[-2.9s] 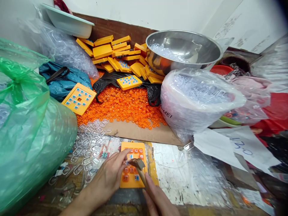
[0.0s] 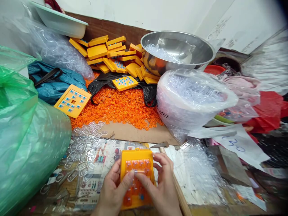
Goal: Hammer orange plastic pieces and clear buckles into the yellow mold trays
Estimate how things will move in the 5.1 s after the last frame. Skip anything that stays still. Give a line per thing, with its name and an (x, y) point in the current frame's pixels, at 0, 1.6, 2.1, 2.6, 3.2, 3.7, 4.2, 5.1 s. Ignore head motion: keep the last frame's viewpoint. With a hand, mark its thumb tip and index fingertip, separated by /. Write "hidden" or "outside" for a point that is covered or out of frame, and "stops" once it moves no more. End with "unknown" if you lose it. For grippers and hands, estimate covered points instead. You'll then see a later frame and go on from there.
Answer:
yellow mold tray with orange pieces: (137, 177) (132, 164) (132, 161) (132, 161) (132, 162) (134, 160) (135, 162) (140, 170)
clear plastic buckle: (139, 172) (129, 159) (130, 159) (129, 156) (129, 153) (130, 151) (132, 153) (138, 162)
clear plastic buckle: hidden (137, 183) (138, 174) (137, 175) (136, 176) (138, 173) (139, 176) hidden
clear plastic buckle: hidden hidden hidden hidden hidden hidden (203, 83) (146, 171)
left hand: (135, 170)/(131, 158) (143, 193)/(138, 167) (141, 177)/(132, 162) unknown
right hand: (142, 170)/(150, 155) (143, 187)/(142, 186) (141, 177)/(148, 178) (102, 146)/(95, 139) (177, 69)/(182, 64) (180, 96)/(184, 93) (204, 82)/(203, 77) (154, 174)/(159, 162)

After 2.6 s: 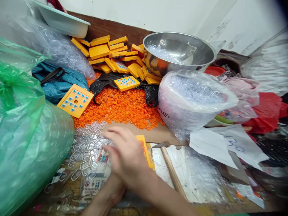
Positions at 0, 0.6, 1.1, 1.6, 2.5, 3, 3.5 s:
yellow mold tray with orange pieces: (135, 161) (134, 162) (136, 160) (138, 162) (145, 169) (143, 168) (142, 168)
clear plastic buckle: (132, 156) (130, 153) (133, 151) (136, 153) (147, 163) hidden hidden
clear plastic buckle: hidden hidden hidden (205, 84) (149, 170) (148, 172) (144, 173)
right hand: (107, 145)/(100, 139) (180, 70)/(185, 65) (182, 97)/(185, 93) (206, 83)/(205, 78) (157, 173)/(163, 161) (157, 173)/(157, 165) (153, 175)/(156, 170)

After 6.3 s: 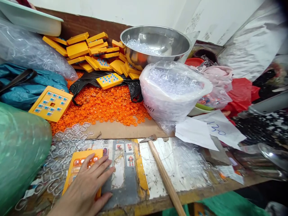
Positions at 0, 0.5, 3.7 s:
yellow mold tray with orange pieces: (83, 174) (82, 180) (82, 180)
yellow mold tray with blue squares: hidden (153, 160) (81, 131)
left hand: (106, 187)/(116, 169) (124, 164)/(125, 143) (124, 124)/(125, 125)

